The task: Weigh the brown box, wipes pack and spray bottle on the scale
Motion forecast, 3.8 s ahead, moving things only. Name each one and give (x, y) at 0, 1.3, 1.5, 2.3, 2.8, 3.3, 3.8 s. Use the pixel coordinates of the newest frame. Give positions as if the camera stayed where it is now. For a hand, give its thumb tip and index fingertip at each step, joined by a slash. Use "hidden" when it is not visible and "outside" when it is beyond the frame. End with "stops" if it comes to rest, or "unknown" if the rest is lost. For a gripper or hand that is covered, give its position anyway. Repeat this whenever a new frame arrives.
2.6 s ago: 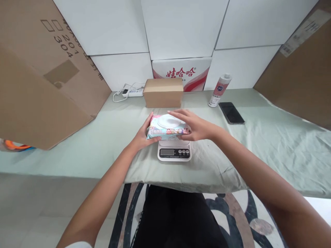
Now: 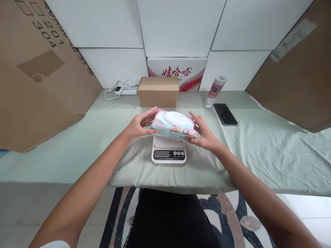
pastel wipes pack: (174, 125) (190, 92) (191, 96) stops
pink and white bottle: (215, 92) (215, 92) (215, 92) (199, 102) (173, 116) (211, 90) (211, 90)
left hand: (158, 134)/(158, 107) (150, 120)/(149, 111) (150, 119)/(148, 112) (148, 120)/(148, 113) (148, 120)/(148, 112) (139, 117)/(141, 119) (141, 117)/(141, 121)
right hand: (183, 139)/(187, 111) (188, 97)/(203, 91) (207, 98)/(222, 93) (181, 118)/(187, 112) (163, 133)/(169, 125) (201, 114)/(207, 126) (197, 114)/(204, 127)

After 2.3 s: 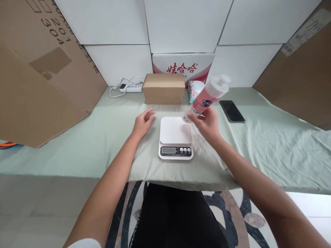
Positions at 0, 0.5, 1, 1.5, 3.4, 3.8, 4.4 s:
pink and white bottle: (206, 99) (179, 113) (220, 85) stops
small brown cardboard box: (164, 89) (164, 89) (164, 89) (164, 89) (164, 89) (168, 85) (181, 117)
left hand: (154, 117)/(154, 110) (154, 117)/(154, 110) (145, 114)/(147, 116) (147, 114)/(147, 118) unknown
right hand: (188, 115)/(194, 109) (170, 130)/(176, 122) (208, 111)/(214, 123) (204, 111)/(210, 124) (191, 91)/(192, 87) (188, 92)/(190, 79) (205, 133)/(216, 114)

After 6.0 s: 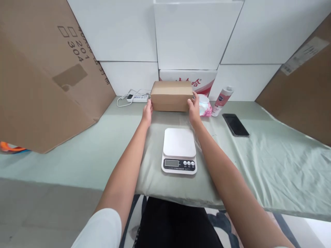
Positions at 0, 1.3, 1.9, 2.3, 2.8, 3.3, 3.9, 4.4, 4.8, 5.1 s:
pastel wipes pack: (204, 105) (201, 101) (211, 105) (181, 136) (184, 140) (175, 141) (211, 122) (201, 104) (203, 107) (203, 107)
left hand: (149, 96)/(154, 96) (130, 99)/(135, 96) (158, 109)/(160, 100) (172, 141)/(167, 118) (166, 149)/(163, 123) (143, 122)/(150, 125) (141, 121)/(149, 126) (145, 121)/(153, 126) stops
right hand: (189, 97)/(190, 89) (195, 110)/(208, 100) (213, 114)/(214, 103) (188, 145)/(184, 121) (191, 152)/(185, 123) (179, 153)/(171, 126) (207, 116)/(205, 115) (196, 104)/(203, 98) (216, 101)/(216, 96) (218, 105)/(226, 100)

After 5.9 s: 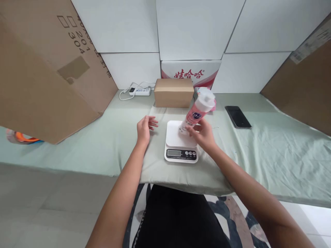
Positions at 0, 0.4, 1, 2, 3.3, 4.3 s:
pink and white bottle: (197, 112) (184, 119) (185, 119) (235, 97) (228, 97) (228, 97)
small brown cardboard box: (174, 92) (174, 92) (174, 92) (174, 92) (173, 92) (187, 120)
right hand: (186, 126)/(190, 120) (177, 131)/(181, 125) (195, 125)/(195, 111) (222, 103)/(231, 102) (186, 92)/(190, 86) (218, 138)/(228, 120)

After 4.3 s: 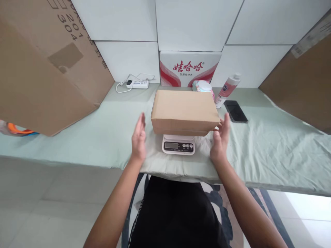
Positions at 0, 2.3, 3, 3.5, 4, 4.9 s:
pastel wipes pack: (203, 87) (203, 87) (202, 90) (201, 90) (201, 86) (185, 115)
small brown cardboard box: (185, 112) (167, 86) stops
left hand: (141, 129)/(142, 114) (146, 90)/(149, 88) (143, 91)/(144, 88) (144, 91)/(145, 88) (141, 94)/(143, 90) (156, 96)/(155, 91)
right hand: (215, 130)/(225, 113) (184, 85)/(186, 80) (197, 91)/(207, 81) (195, 97)/(208, 86) (206, 82)/(204, 81) (192, 126)/(192, 109)

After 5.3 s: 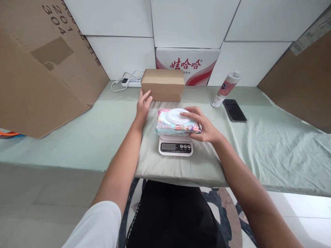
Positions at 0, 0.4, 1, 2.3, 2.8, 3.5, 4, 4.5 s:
pastel wipes pack: (178, 121) (177, 122) (178, 122) (199, 112) (197, 91) (199, 95) stops
pink and white bottle: (226, 90) (226, 90) (226, 90) (226, 90) (226, 90) (228, 87) (185, 110) (180, 111)
right hand: (187, 136)/(179, 115) (191, 129)/(188, 108) (205, 108)/(193, 107) (201, 110)/(199, 104) (192, 91)/(203, 83) (217, 95)/(225, 91) (174, 121)/(179, 113) (201, 110)/(197, 110)

